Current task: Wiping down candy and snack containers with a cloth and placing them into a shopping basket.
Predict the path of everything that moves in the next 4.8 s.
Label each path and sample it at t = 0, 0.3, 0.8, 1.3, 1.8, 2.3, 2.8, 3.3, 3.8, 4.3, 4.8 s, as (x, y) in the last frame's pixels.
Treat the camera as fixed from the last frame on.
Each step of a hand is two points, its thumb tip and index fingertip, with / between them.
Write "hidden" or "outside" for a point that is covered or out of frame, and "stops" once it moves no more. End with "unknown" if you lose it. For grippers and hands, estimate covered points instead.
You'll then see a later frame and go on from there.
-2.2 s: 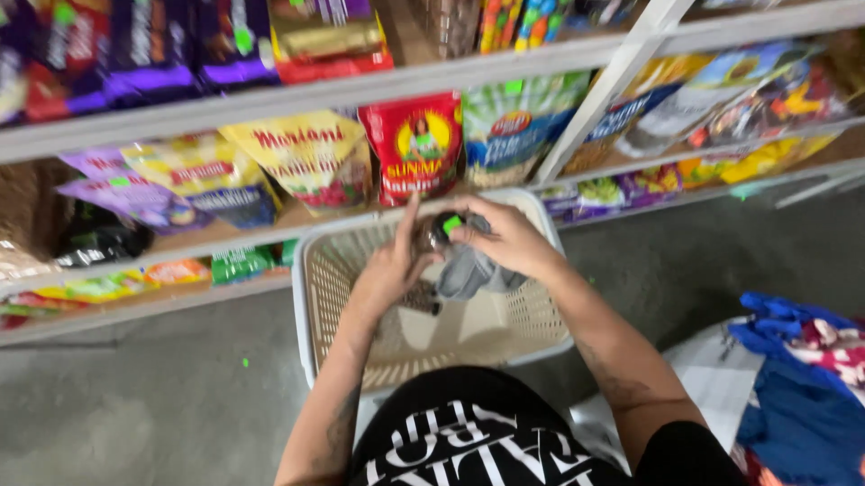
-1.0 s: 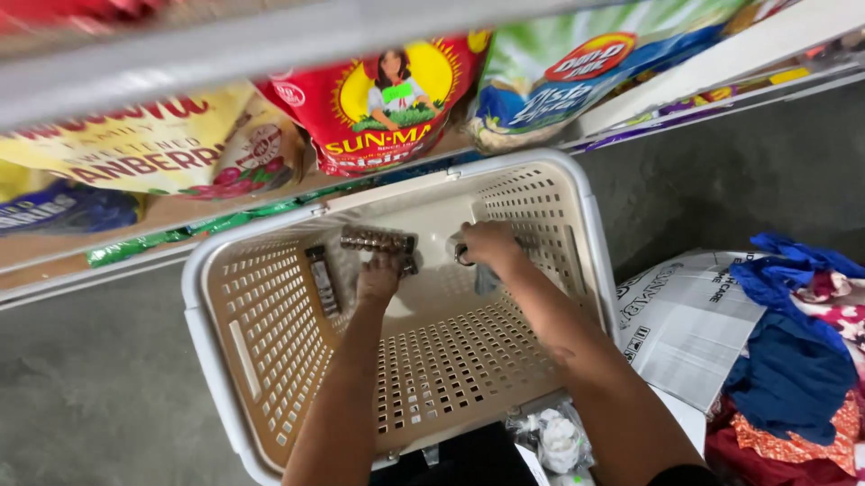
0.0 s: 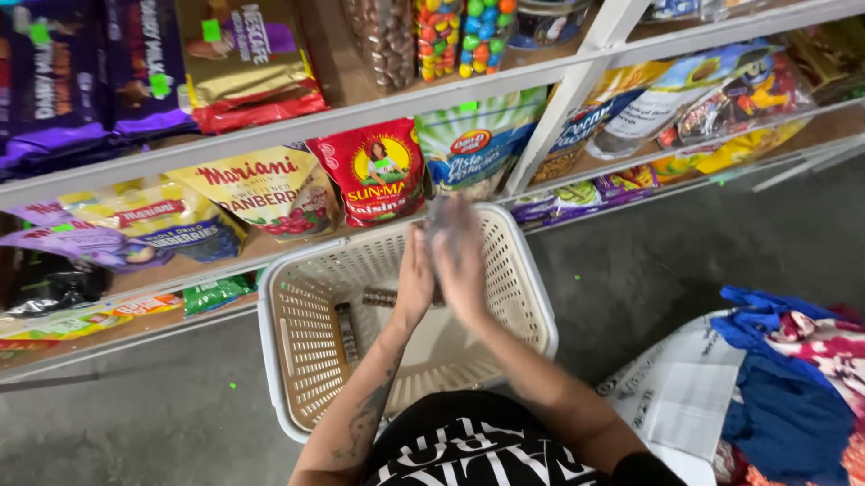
gray cloth: (449, 223) (460, 221) (456, 219) (431, 272) (416, 228) (431, 262) (407, 278) (408, 251) (417, 264) (371, 127) (368, 137)
black-lidded jar of chocolates: (432, 263) (433, 256) (433, 266) (397, 249) (410, 281) (397, 260) (378, 254) (388, 258) (376, 214) outside outside
left hand: (418, 233)/(419, 219) (417, 226)/(417, 207) (422, 226)/(419, 215) (351, 213)/(394, 219) (380, 238)/(405, 242) (360, 237)/(397, 239) (374, 244)/(374, 214) (374, 237)/(378, 205) (392, 242)/(358, 175) outside outside
right hand: (438, 234)/(451, 199) (444, 195)/(465, 176) (446, 196)/(450, 170) (418, 249)/(421, 234) (404, 231)/(415, 206) (415, 255)/(414, 244) (390, 264)/(397, 258) (387, 223)/(392, 229) (393, 253)/(411, 201) (345, 116)/(342, 26) (340, 139)/(345, 54)

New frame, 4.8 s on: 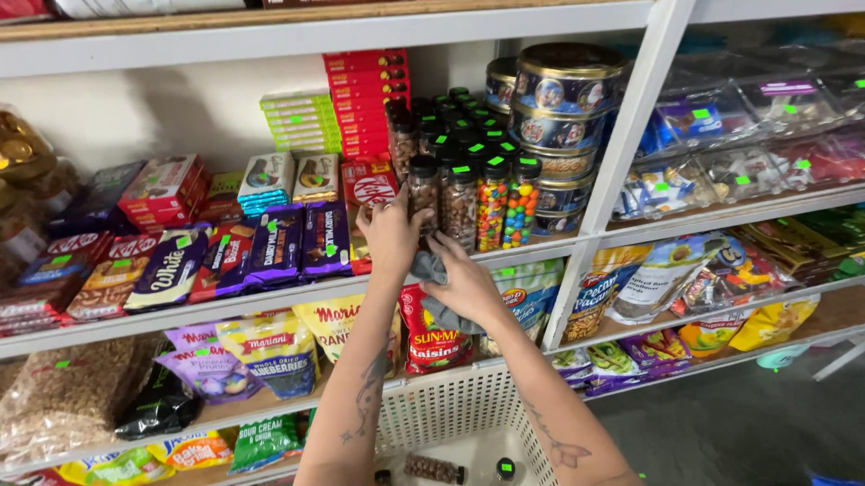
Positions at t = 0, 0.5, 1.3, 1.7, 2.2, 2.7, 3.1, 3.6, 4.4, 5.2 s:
gray cloth: (439, 286) (454, 395) (435, 485) (446, 468) (466, 398) (464, 383) (490, 375) (476, 388) (494, 375) (471, 373)
black-lidded jar of chocolates: (423, 196) (435, 213) stops
black-lidded jar of chocolates with green sticker: (434, 470) (434, 470) (403, 476) (426, 483) (448, 395) (460, 360) (465, 377) (450, 365) (463, 374) (451, 377)
left hand: (430, 214)/(406, 188) (434, 371)/(427, 377) outside/(399, 477) outside/(411, 446) (449, 403)/(430, 382) (454, 374)/(448, 352) (454, 367)/(451, 347) (428, 352)/(439, 335) (451, 373)/(459, 345) (423, 344)/(436, 324)
right hand: (423, 286)/(429, 242) (443, 394)/(433, 369) outside/(430, 465) (437, 473)/(425, 445) (478, 383)/(489, 368) (473, 399)/(469, 387) (474, 369)/(499, 343) (471, 373)/(468, 380) (488, 346)/(477, 341) (467, 361)/(462, 331)

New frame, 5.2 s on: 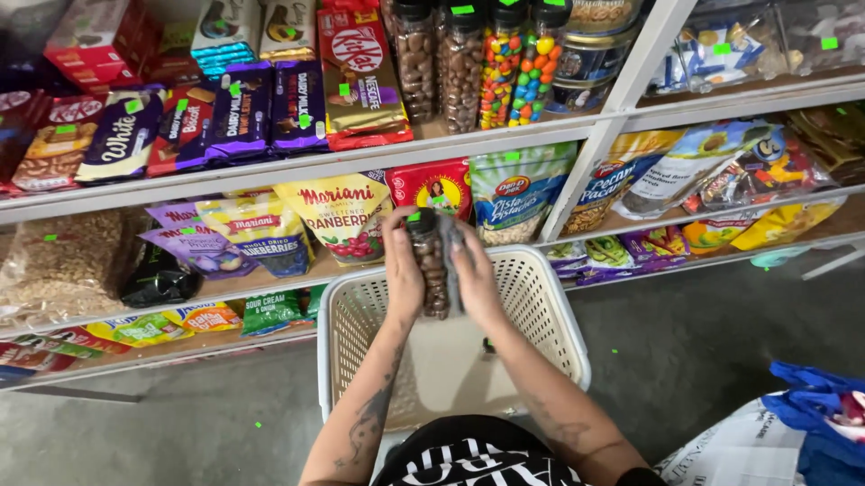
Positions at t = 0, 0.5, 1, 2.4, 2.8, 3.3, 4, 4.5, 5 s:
gray cloth: (451, 259) (450, 269) (472, 121) (505, 142) (498, 143) (502, 138) (436, 133) (423, 294) (412, 365)
black-lidded jar of chocolates: (416, 62) (416, 62) (416, 62) (416, 62) (416, 62) outside hidden hidden hidden
black-lidded jar of chocolates with green sticker: (430, 263) (434, 238) (446, 68) (423, 53) (423, 53) (423, 51) (415, 51) stops
left hand: (400, 230)/(415, 208) (422, 263)/(399, 199) (458, 110)/(415, 54) (428, 104)/(398, 90) (424, 99)/(390, 80) (450, 78)/outside (420, 105)/(420, 91) (410, 299)/(405, 293) (401, 375)/(385, 368)
right hand: (448, 248)/(445, 217) (427, 279)/(440, 246) (457, 115)/(474, 84) (432, 150)/(434, 134) (435, 155)/(435, 136) (437, 150)/(434, 131) (429, 154)/(427, 116) (416, 289)/(411, 272) (394, 337)/(413, 347)

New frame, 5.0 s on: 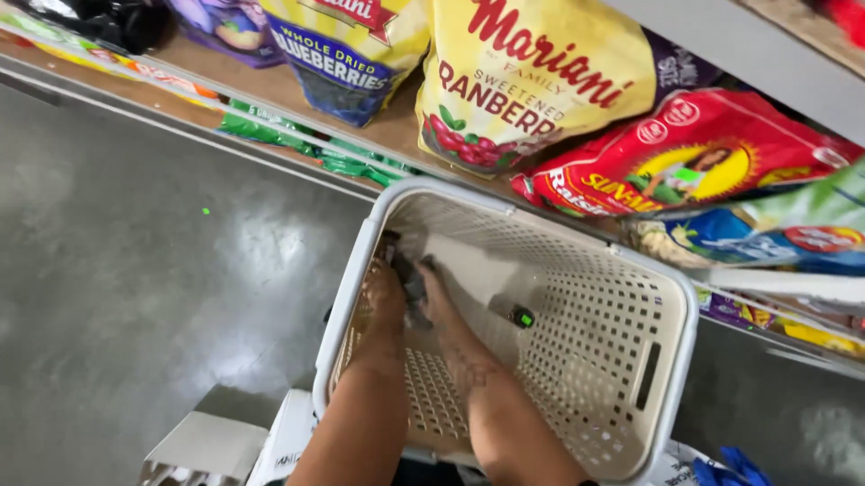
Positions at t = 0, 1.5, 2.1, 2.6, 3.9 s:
gray cloth: (412, 290) (617, 400) (616, 372) (650, 453) (656, 419)
black-lidded jar of chocolates with green sticker: (387, 254) (686, 452) outside outside outside
left hand: (389, 279)/(374, 260) (570, 329)/(571, 261) (636, 433)/(646, 330) (695, 409)/(667, 307) (648, 354)/(671, 345)
right hand: (411, 255)/(420, 267) (607, 413)/(657, 347) (668, 360)/(610, 318) (737, 448)/(714, 339) (685, 448)/(732, 357)

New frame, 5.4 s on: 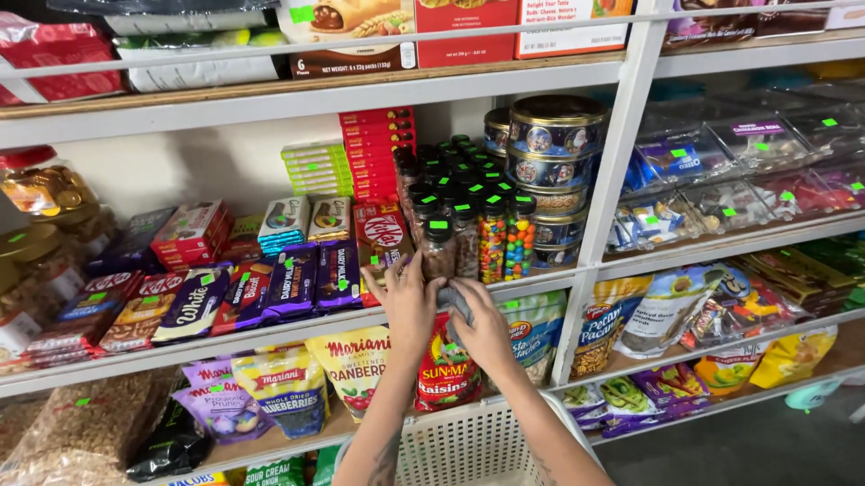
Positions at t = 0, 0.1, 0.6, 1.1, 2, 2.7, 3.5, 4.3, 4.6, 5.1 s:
gray cloth: (454, 308) (454, 307) (450, 303) (454, 305) (470, 348) (491, 467) outside outside outside (540, 485)
black-lidded jar of chocolates with green sticker: outside outside outside outside outside outside outside (437, 464) (456, 448) (513, 430)
left hand: (445, 277)/(423, 249) (444, 276)/(420, 249) (435, 275)/(414, 265) (440, 274)/(426, 268) (441, 266)/(427, 267) (479, 453)/(477, 437) outside (430, 464)/(448, 463) (452, 443)/(453, 425) (476, 408)/(488, 399)
right hand: (449, 310)/(448, 281) (449, 310)/(448, 280) (452, 313)/(453, 279) (455, 313)/(447, 274) (443, 321)/(454, 314) (481, 464)/(479, 449) outside/(455, 474) (445, 472)/(450, 435) (462, 469)/(469, 438) (504, 465)/(530, 427)

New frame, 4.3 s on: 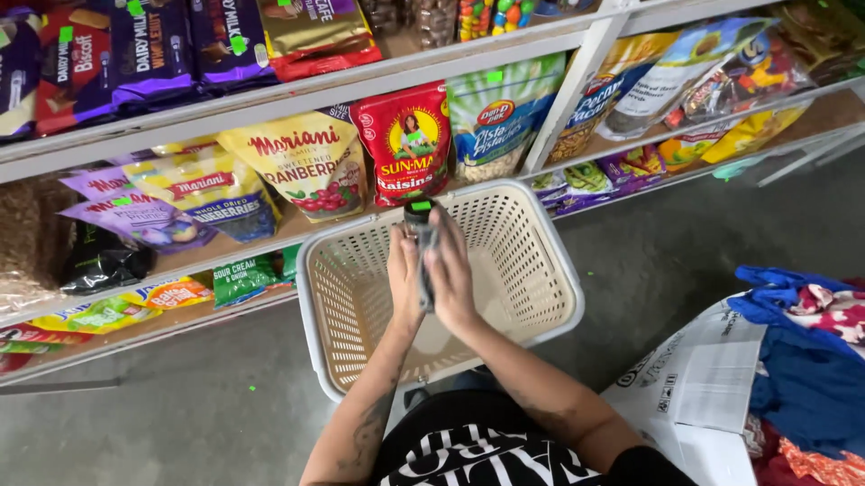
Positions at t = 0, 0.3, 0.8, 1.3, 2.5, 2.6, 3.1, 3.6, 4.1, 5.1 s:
gray cloth: (427, 263) (456, 261) (524, 257) (492, 202) (439, 232) (441, 220) (440, 227) (458, 215) (454, 238) hidden
black-lidded jar of chocolates with green sticker: (418, 243) (436, 224) (492, 205) (502, 218) (407, 202) (429, 227) (418, 203) (401, 216) (418, 232) outside
left hand: (408, 242)/(426, 239) (432, 221)/(431, 203) (464, 184)/(477, 173) (481, 213)/(481, 190) (398, 182)/(386, 173) (416, 199)/(410, 194) (412, 194)/(402, 176) (367, 212)/(384, 204) (388, 205)/(390, 188) (400, 18)/outside
right hand: (426, 250)/(430, 214) (445, 247)/(451, 216) (492, 241)/(517, 202) (523, 165)/(497, 171) (434, 214)/(431, 210) (435, 201)/(433, 171) (418, 196)/(422, 167) (449, 215)/(445, 181) (442, 215)/(443, 204) (411, 29)/outside

